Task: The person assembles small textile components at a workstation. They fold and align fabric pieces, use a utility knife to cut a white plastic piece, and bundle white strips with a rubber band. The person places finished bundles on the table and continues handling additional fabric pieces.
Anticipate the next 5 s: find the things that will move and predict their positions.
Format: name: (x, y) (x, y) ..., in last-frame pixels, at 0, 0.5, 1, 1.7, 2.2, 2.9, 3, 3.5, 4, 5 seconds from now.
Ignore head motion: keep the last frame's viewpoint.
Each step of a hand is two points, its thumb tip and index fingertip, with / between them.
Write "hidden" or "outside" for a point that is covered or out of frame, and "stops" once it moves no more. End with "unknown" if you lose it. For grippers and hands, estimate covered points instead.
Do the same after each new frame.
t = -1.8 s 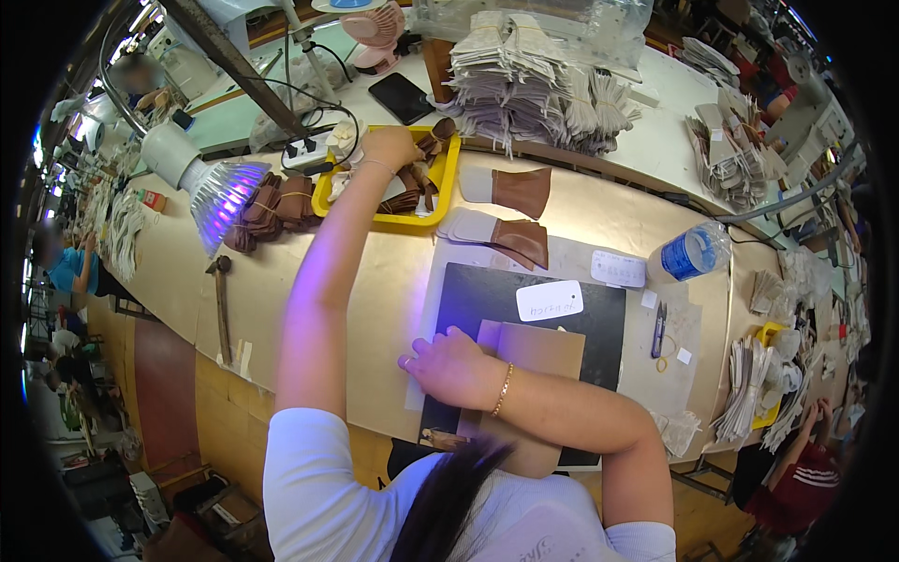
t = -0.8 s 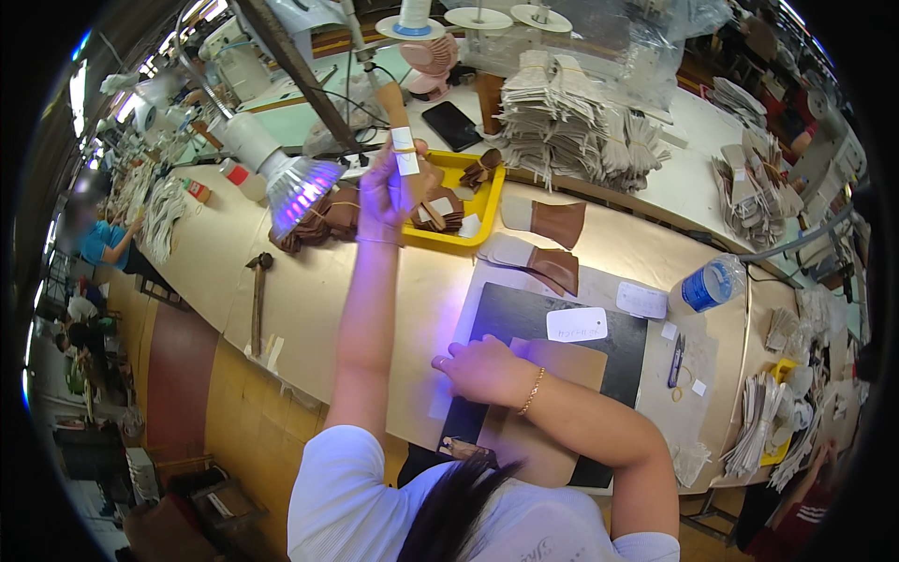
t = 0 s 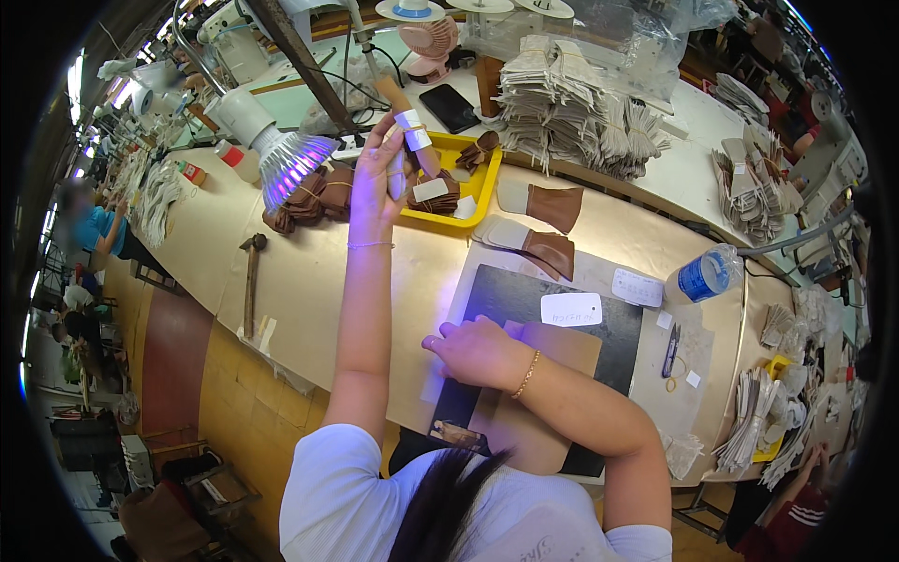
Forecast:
tan leather strip bundle with white label: (413, 131) (417, 139) (447, 155) (451, 147) (438, 146) (449, 155) (457, 158) (430, 147) stops
left hand: (394, 131)/(397, 114) (401, 134)/(430, 121) (412, 134)/(448, 131) (448, 137)/(443, 134) (435, 121)/(420, 140) (456, 139)/(441, 126) (467, 142)/(451, 130) (502, 164)/(488, 153) (572, 364)/(597, 345) (590, 409)/(596, 387)
right hand: (446, 374)/(432, 346) (447, 374)/(433, 345) (446, 374)/(434, 345) (451, 374)/(439, 344) (450, 371)/(438, 342) (450, 367)/(437, 336) (451, 365)/(438, 335) (456, 358)/(441, 329) (480, 287)/(466, 265) (752, 407)/(766, 412)

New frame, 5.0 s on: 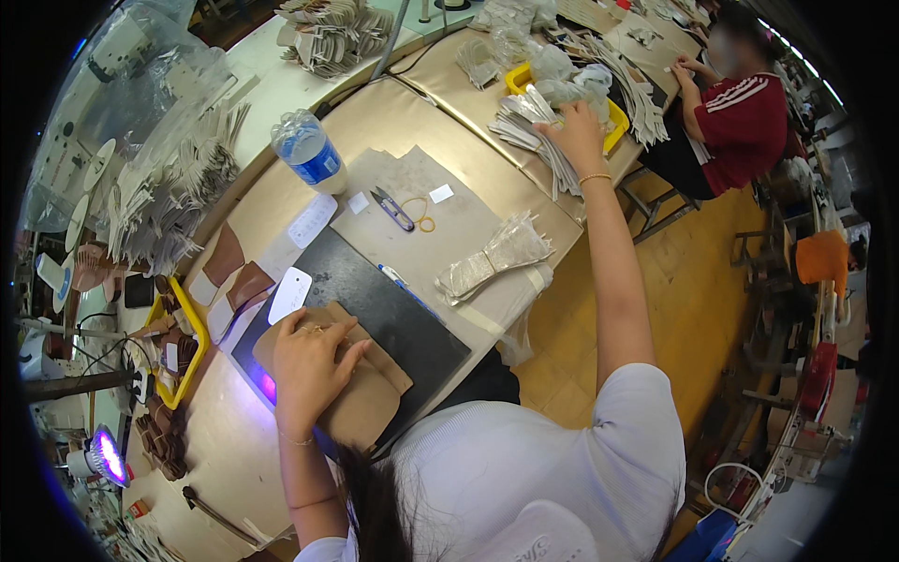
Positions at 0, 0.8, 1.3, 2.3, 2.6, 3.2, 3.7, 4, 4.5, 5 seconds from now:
rubber-banded bundle of white strips: (552, 132) (636, 133) (227, 387) (240, 425) (252, 419) (250, 416) (247, 419) (249, 416) (250, 419) (232, 411)
small white paper square: (441, 194) (441, 194) (441, 194) (441, 194) (446, 193) (401, 210) (530, 241) (482, 247) (373, 232) (348, 282)
left hand: (366, 344)/(352, 325) (353, 341)/(342, 312) (215, 398)/(239, 349) (238, 422)/(238, 416) (248, 414)/(247, 415) (250, 409)/(243, 414) (247, 407)/(237, 412) (248, 407)/(237, 411) (252, 407)/(241, 413) (243, 390)/(198, 376)
right hand: (543, 128)/(563, 112) (637, 115)/(637, 103) (422, 280)/(390, 223) (479, 240)/(465, 221) (455, 194)/(453, 180) (406, 208)/(403, 203) (537, 243)/(530, 240) (491, 252)/(481, 244) (381, 237)/(371, 228) (362, 279)/(352, 266)

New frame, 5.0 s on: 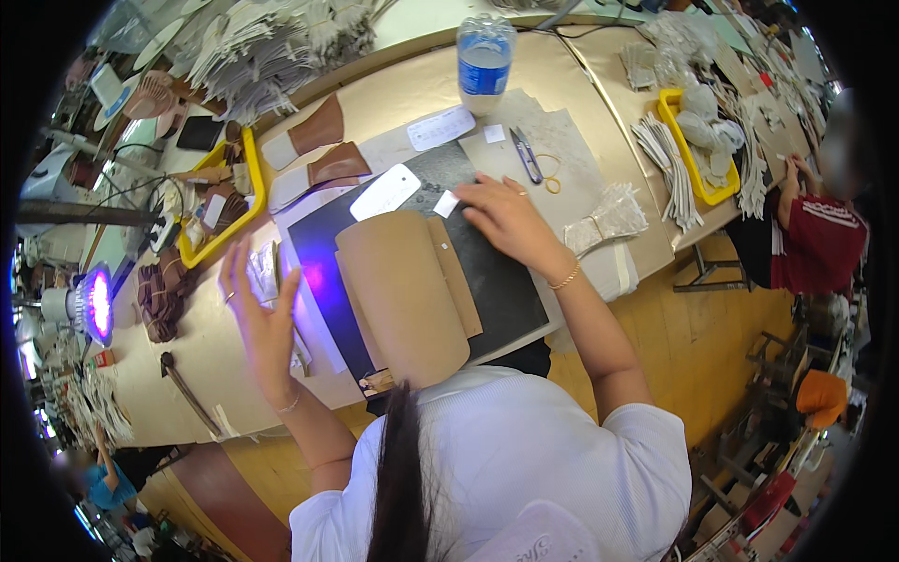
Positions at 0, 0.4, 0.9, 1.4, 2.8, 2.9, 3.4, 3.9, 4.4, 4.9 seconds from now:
small white paper square: (447, 204) (447, 203) (450, 200) (463, 203) (467, 205) (465, 206) (466, 207) (467, 204) (468, 204) (458, 205)
blue and white pen: (506, 222) (503, 213) (505, 214) (563, 188) (520, 190) (514, 187) (500, 184) (502, 181) (517, 175) (489, 199)
left hand: (295, 272)/(247, 239) (480, 320)/(493, 268) (471, 281)/(484, 218) (483, 271)/(493, 217) (482, 276)/(492, 235) (482, 274)/(492, 239) (483, 275)/(493, 244) (486, 273)/(493, 241) (487, 263)/(493, 233) (494, 287)/(477, 263)
right hand: (474, 207)/(467, 190) (494, 218)/(512, 206) (499, 218)/(514, 214) (569, 152)/(553, 187) (466, 183)/(487, 195) (464, 184)/(487, 198) (467, 189)/(488, 198) (471, 183)/(490, 195) (475, 172)/(489, 180) (463, 202)/(484, 176)

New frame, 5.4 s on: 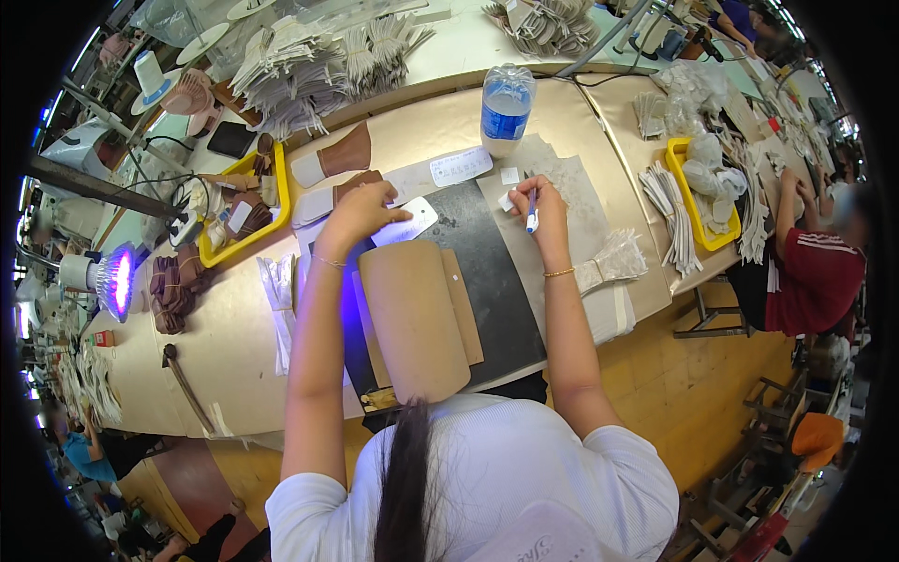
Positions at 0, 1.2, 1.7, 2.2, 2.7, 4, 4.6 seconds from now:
small white paper square: (507, 201) (512, 233) stops
blue and white pen: (532, 211) (539, 279) (539, 279) (539, 279) (539, 279) hidden hidden
white tag card with handwriting: (405, 222) (438, 172) (467, 192) (494, 188) (499, 192) (512, 184) (518, 190)
dark purple thread snips: hidden (536, 194) (532, 189) (566, 210) (536, 246) (515, 245) (517, 242)
left hand: (405, 214)/(390, 196) (426, 174)/(434, 164) (432, 197)/(466, 178) (498, 181)/(496, 153) (497, 186)/(499, 162) (504, 188)/(495, 156) (508, 193)/(497, 149)
right hand: (511, 193)/(518, 193) (548, 235)/(540, 216) (536, 206)/(546, 196) (552, 212)/(552, 195) (538, 232)/(512, 225) (519, 223)/(513, 226) (523, 218)/(515, 214)

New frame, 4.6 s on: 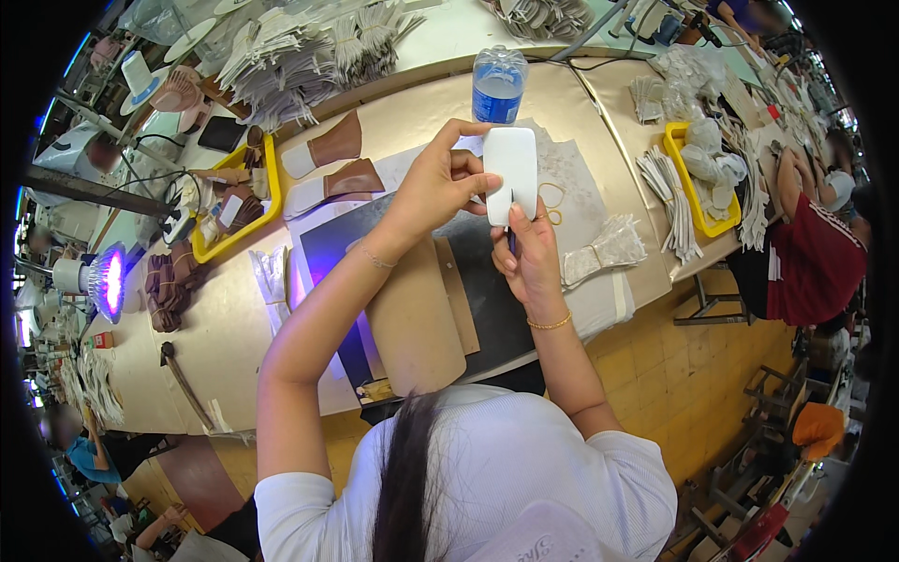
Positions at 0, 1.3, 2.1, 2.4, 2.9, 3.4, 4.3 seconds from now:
white tag card with handwriting: (511, 174) (517, 187) (517, 196) (519, 194) (509, 203) (479, 178) (486, 191)
dark purple thread snips: (511, 228) (518, 211) (521, 212) (523, 209) (520, 205) (535, 190) (515, 203)
left hand: (501, 178)/(489, 133) (508, 195)/(498, 151) (509, 207)/(501, 167) (511, 193)/(501, 164) (505, 180)/(500, 170) (477, 158)/(487, 135) (501, 166)/(513, 172)
right hand: (518, 203)/(510, 199) (523, 183)/(508, 177) (524, 179)/(514, 171) (526, 177)/(515, 169) (520, 175)/(509, 164) (552, 159)/(531, 146) (535, 159)/(518, 142)

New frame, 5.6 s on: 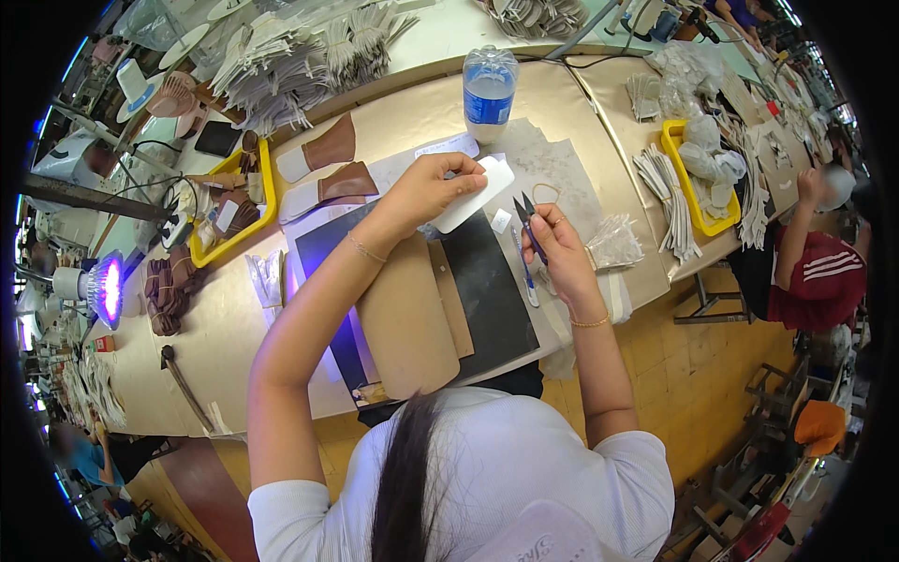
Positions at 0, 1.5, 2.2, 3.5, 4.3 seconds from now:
white tag card with handwriting: (473, 195) (486, 214) (491, 222) (490, 211) (490, 203)
dark purple thread snips: (531, 228) (514, 238) (513, 241) (507, 237) (510, 246)
left hand: (483, 181)/(482, 182) (495, 208)/(492, 199) (484, 230)/(485, 217) (486, 216)/(485, 208) (477, 205)/(477, 199)
right hand: (531, 215)/(527, 218) (520, 221)/(518, 231) (518, 226)/(515, 235) (512, 222)/(509, 236) (519, 229)/(498, 227)

